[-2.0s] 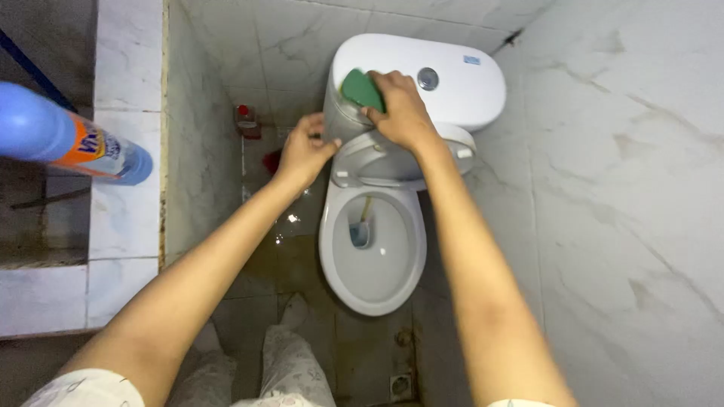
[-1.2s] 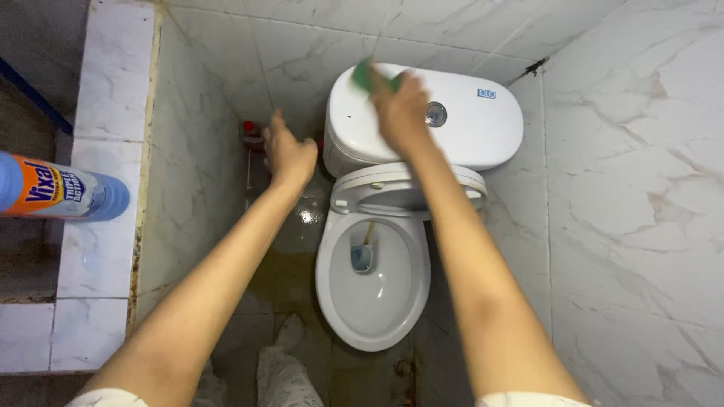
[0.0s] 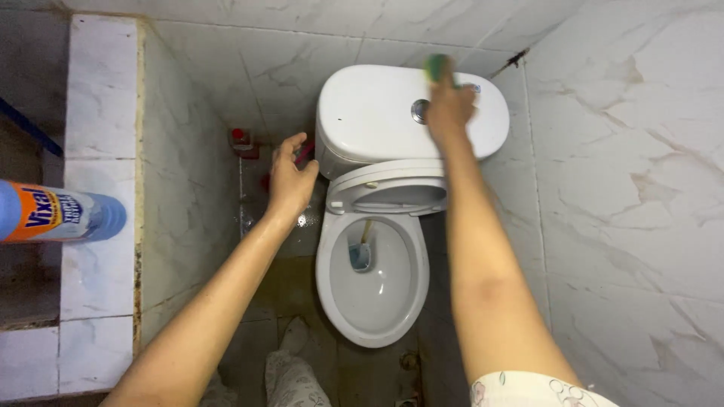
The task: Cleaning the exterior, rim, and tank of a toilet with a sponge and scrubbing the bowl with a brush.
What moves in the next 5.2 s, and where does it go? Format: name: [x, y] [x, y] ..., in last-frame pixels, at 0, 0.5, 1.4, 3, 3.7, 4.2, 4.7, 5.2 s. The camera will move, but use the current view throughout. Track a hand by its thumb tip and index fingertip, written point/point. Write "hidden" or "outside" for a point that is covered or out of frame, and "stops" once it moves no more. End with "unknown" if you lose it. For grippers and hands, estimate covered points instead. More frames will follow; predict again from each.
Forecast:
green scrub brush with yellow bristles: [439, 72] [476, 89] [491, 72] hidden [435, 307] [429, 306] [434, 298] [431, 145]
white toilet lid and seat: [394, 183] [408, 183] [412, 172] [379, 263] [393, 254] stops
left hand: [315, 162]/[303, 134] [394, 179]/[398, 158] [411, 162]/[413, 154] [358, 359]/[410, 343] [363, 335]/[403, 331] [365, 324]/[398, 329] [386, 302]/[403, 264] [438, 97]/[450, 82]
right hand: [436, 88]/[447, 56] [467, 104]/[482, 72] [481, 85]/[500, 65] [448, 114]/[447, 119] [429, 307]/[439, 310] [423, 305]/[432, 309] [437, 296]/[439, 304] [428, 147]/[439, 152]

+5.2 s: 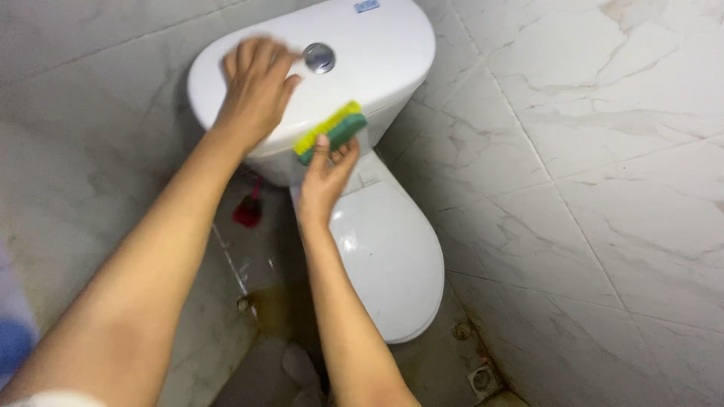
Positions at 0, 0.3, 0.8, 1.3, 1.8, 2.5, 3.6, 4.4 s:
green scrub brush with yellow bristles: [331, 132] [373, 111] [374, 109] [375, 124] [360, 139] [395, 123] [393, 113] hidden
left hand: [298, 80]/[298, 57] [296, 88]/[292, 53] [311, 134]/[309, 62] [312, 137]/[308, 53] [323, 110]/[321, 55] [323, 116]/[319, 57] [322, 120]/[318, 56] [313, 124]/[304, 51]
right hand: [323, 137]/[351, 132] [357, 116]/[389, 115] [375, 106]/[408, 104] [381, 119]/[405, 119] [374, 138]/[393, 136] [397, 128]/[408, 129] [398, 113]/[427, 100] unknown

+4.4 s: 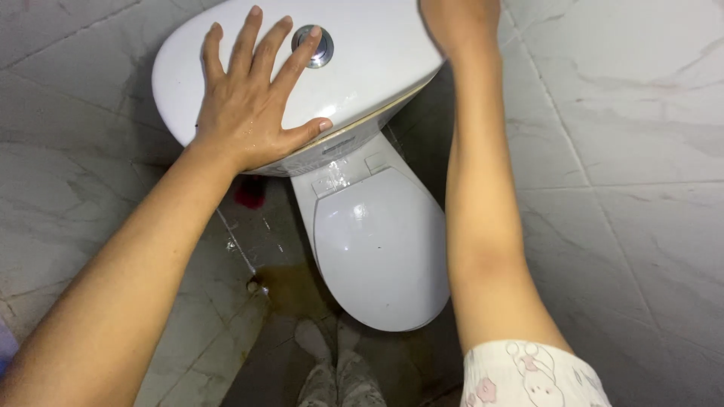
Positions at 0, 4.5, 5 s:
green scrub brush with yellow bristles: hidden [340, 134] [268, 163]

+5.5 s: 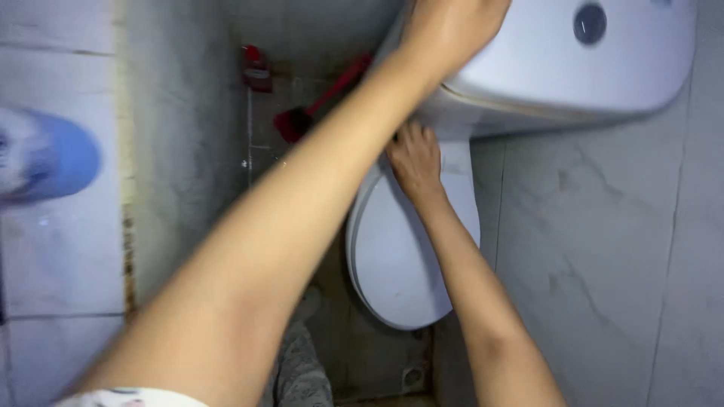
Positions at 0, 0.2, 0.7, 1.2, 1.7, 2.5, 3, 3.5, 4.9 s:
green scrub brush with yellow bristles: [425, 108] [414, 110] [404, 55] [417, 11] outside [411, 44] [443, 0] [383, 93] [359, 97]
right hand: [397, 143]/[395, 139] [411, 137]/[400, 117] [394, 77]/[404, 46] [415, 66]/outside outside [416, 74]/[390, 33] [445, 32]/[430, 15] [394, 105]/[393, 87] [366, 121]/[355, 95]

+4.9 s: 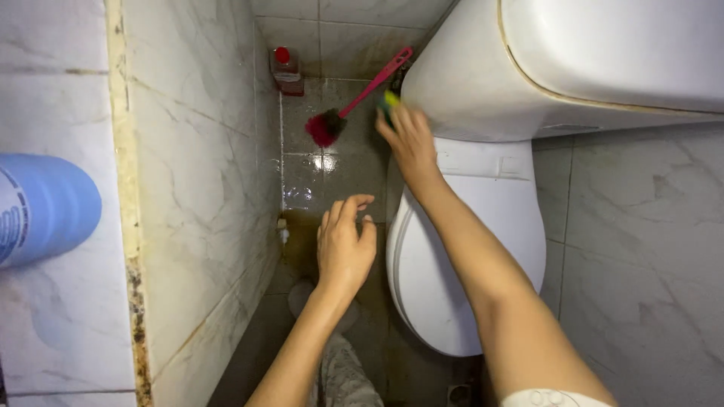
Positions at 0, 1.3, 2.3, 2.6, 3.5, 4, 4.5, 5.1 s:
green scrub brush with yellow bristles: [390, 106] [486, 140] [596, 159] [529, 157] [521, 153] [529, 148] [523, 153] [476, 163]
left hand: [367, 219]/[368, 201] [411, 204]/[417, 182] [434, 218]/[437, 196] [422, 245]/[422, 216] [414, 284]/[416, 227] [430, 293]/[414, 225] [430, 290]/[414, 226] [431, 293]/[421, 227]
right hand: [397, 133]/[385, 104] [505, 144]/[486, 150] [591, 168]/[608, 166] [535, 157]/[532, 160] [529, 162]/[512, 157] [559, 151]/[531, 139] [544, 153]/[526, 147] [474, 171]/[467, 162]

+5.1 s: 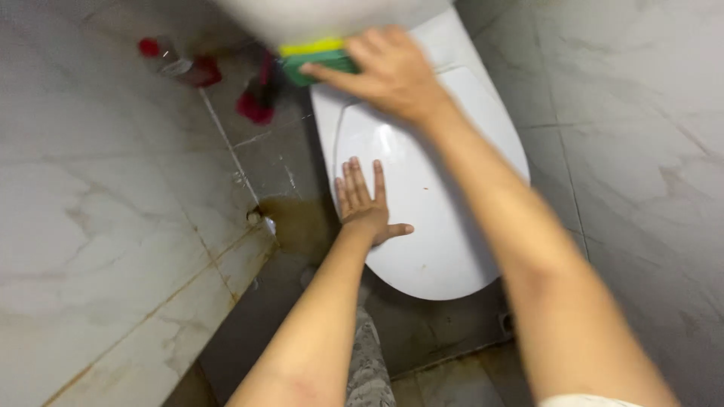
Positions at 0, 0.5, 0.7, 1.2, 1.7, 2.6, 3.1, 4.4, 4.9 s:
green scrub brush with yellow bristles: [322, 61] [368, 80] [389, 66] [373, 66] [410, 49] [439, 36] [455, 32] [461, 42] [486, 39]
right hand: [336, 72]/[297, 68] [378, 112]/[362, 74] [407, 79]/[411, 44] [393, 80]/[367, 43] [424, 75]/[405, 39] [452, 63]/[435, 31] [472, 52]/[460, 23] [489, 64]/[467, 35] [503, 53]/[473, 43]

